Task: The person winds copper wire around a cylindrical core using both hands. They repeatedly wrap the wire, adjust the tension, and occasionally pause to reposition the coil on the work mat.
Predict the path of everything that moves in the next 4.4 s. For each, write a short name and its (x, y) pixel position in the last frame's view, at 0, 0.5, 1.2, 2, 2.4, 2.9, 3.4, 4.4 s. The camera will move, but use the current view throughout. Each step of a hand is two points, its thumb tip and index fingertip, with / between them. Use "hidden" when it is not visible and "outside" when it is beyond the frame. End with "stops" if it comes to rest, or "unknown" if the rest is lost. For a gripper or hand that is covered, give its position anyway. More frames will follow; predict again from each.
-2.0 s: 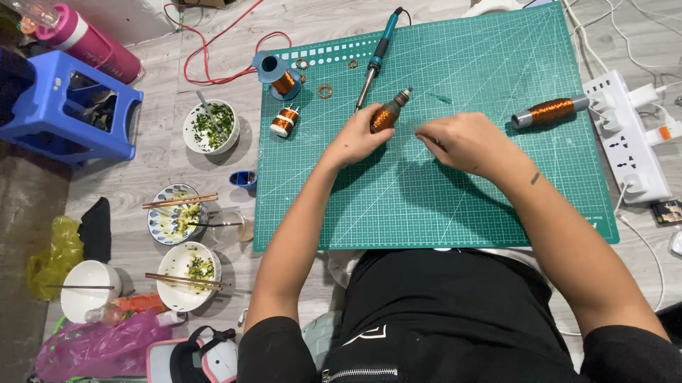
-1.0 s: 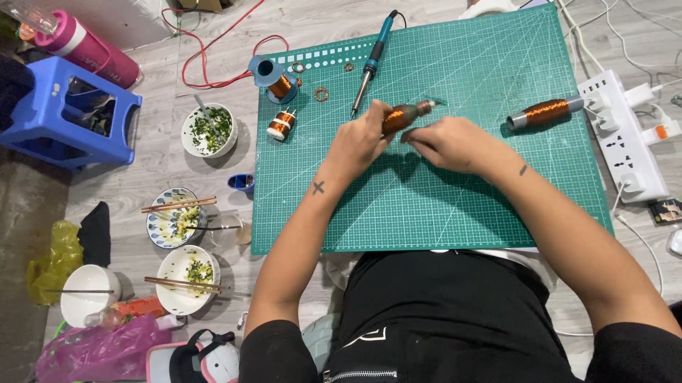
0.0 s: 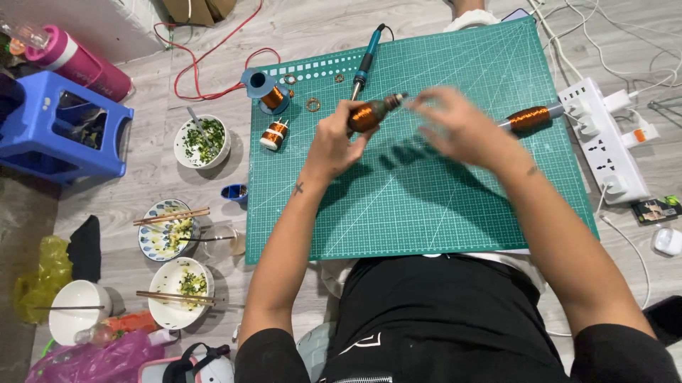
dark core wound with copper wire: (368, 115) (309, 88) (359, 110) (392, 143) (408, 158) (369, 112) (376, 124) (382, 131)
grey tube wound with copper wire: (530, 119) (524, 112) (499, 76) stops
left hand: (375, 126)/(365, 105) (330, 97)/(302, 78) (377, 132)/(361, 104) (383, 158)/(384, 129) (399, 166)/(405, 138) (382, 117)/(382, 117) (393, 133)/(388, 126) (396, 144)/(393, 141)
right hand: (421, 127)/(412, 113) (525, 127)/(512, 105) (446, 88)/(429, 54) (414, 131)/(413, 135) (419, 122)/(408, 127) (417, 119)/(410, 119) (414, 128)/(410, 121) (406, 135)/(422, 127)

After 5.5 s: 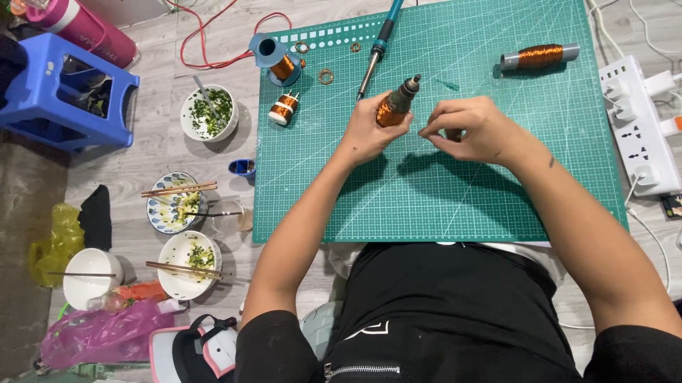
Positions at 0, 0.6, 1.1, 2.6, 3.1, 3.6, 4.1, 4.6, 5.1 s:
dark core wound with copper wire: (393, 107) (401, 117) (397, 110) (424, 133) (403, 106) (423, 129) (422, 139) (410, 129) (391, 99)
left hand: (412, 121)/(405, 118) (419, 135)/(412, 125) (413, 129)/(409, 123) (404, 144)/(409, 115) (383, 120)/(388, 97) (410, 140)/(409, 117) (398, 148)/(411, 115) (392, 145)/(400, 103) (380, 117)/(377, 93)
right hand: (429, 130)/(432, 137) (421, 127)/(421, 111) (419, 127)/(414, 100) (437, 108)/(427, 108) (424, 139)/(414, 145) (433, 124)/(425, 117) (440, 107)/(430, 112) (430, 114)/(422, 125) (418, 139)/(415, 142)

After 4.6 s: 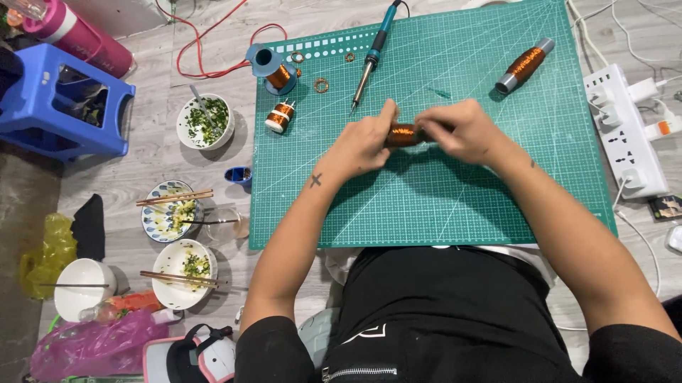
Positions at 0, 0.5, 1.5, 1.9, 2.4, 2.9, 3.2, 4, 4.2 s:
dark core wound with copper wire: (403, 134) (384, 105) (412, 138) (391, 111) (413, 122) (423, 143) (393, 109) (406, 126) (426, 148)
left hand: (385, 150)/(393, 109) (374, 123)/(370, 99) (393, 144)/(401, 122) (370, 124)/(378, 100) (400, 133)/(400, 114) (402, 140)/(415, 127) (379, 115)/(379, 99) (388, 125)/(397, 114) (407, 137)/(410, 136)
right hand: (422, 119)/(415, 130) (411, 144)/(407, 147) (436, 103)/(424, 113) (411, 154)/(401, 159) (431, 141)/(429, 142) (433, 110)/(431, 120) (417, 147)/(412, 150) (421, 139)/(418, 146) (435, 105)/(433, 117)

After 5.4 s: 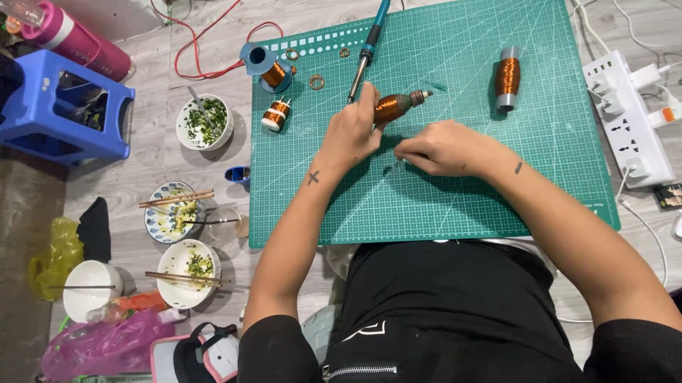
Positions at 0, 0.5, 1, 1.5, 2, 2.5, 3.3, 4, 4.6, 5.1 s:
dark core wound with copper wire: (390, 107) (374, 98) (418, 145) (391, 107) (404, 124) (413, 134) (403, 124) (393, 112) (404, 110) (409, 130)
left hand: (380, 125)/(378, 101) (369, 117)/(364, 87) (394, 145)/(405, 125) (372, 124)/(378, 98) (396, 135)/(404, 102) (391, 130)/(410, 113) (387, 126)/(395, 105) (370, 118)/(382, 92) (391, 113)/(392, 99) (388, 126)/(405, 108)
right hand: (407, 153)/(398, 152) (413, 150)/(405, 149) (432, 97)/(421, 105) (411, 141)/(410, 148) (432, 128)/(409, 119) (425, 107)/(417, 113) (425, 114)/(418, 116) (411, 129)/(406, 132) (423, 127)/(420, 133) (425, 108)/(419, 116)

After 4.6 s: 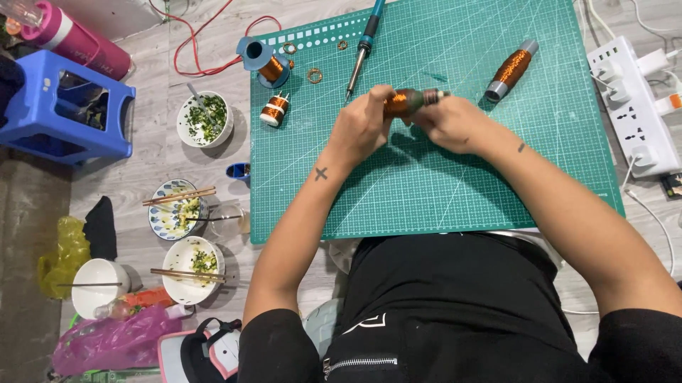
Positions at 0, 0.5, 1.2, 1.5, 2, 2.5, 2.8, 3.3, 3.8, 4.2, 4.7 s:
dark core wound with copper wire: (403, 102) (409, 122) (394, 106) (418, 135) (394, 109) (405, 118) (386, 98) (407, 127) (386, 93) (381, 93) (398, 101)
left hand: (390, 106)/(390, 91) (387, 119)/(404, 101) (375, 116)/(385, 94) (401, 137)/(413, 109) (375, 125)/(387, 98) (396, 131)/(404, 101) (374, 117)/(379, 86) (397, 137)/(412, 103) (401, 109)/(385, 80) (396, 109)/(383, 79) (408, 120)/(396, 90)
right hand: (423, 119)/(420, 125) (424, 100)/(418, 108) (414, 127)/(411, 136) (424, 99)/(415, 103) (409, 132)/(410, 143) (423, 108)/(412, 114) (410, 126)/(405, 132) (424, 101)/(415, 108) (419, 112)/(402, 106) (415, 109)/(416, 114) (410, 112)/(414, 97)

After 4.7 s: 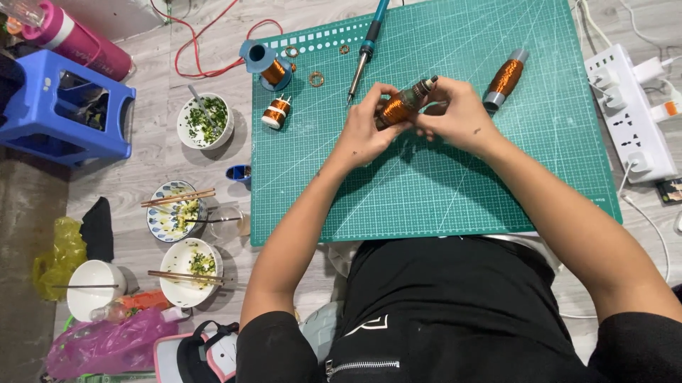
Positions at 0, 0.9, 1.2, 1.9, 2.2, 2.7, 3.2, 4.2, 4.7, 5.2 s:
dark core wound with copper wire: (401, 106) (395, 102) (391, 100) (392, 100) (391, 100) (394, 103) (394, 100) (389, 105) (422, 134) (387, 95)
left hand: (411, 125)/(399, 95) (408, 122)/(395, 90) (404, 119)/(392, 89) (404, 119)/(392, 90) (403, 118)/(392, 91) (408, 122)/(396, 94) (407, 116)/(399, 96) (383, 122)/(379, 91) (409, 144)/(420, 109) (383, 113)/(381, 81)
right hand: (412, 117)/(416, 103) (414, 112)/(419, 71) (416, 111)/(415, 71) (415, 113)/(413, 112) (417, 109)/(411, 108) (417, 108)/(414, 105) (410, 116)/(418, 105) (409, 117)/(402, 118) (428, 100)/(410, 91) (415, 119)/(404, 118)

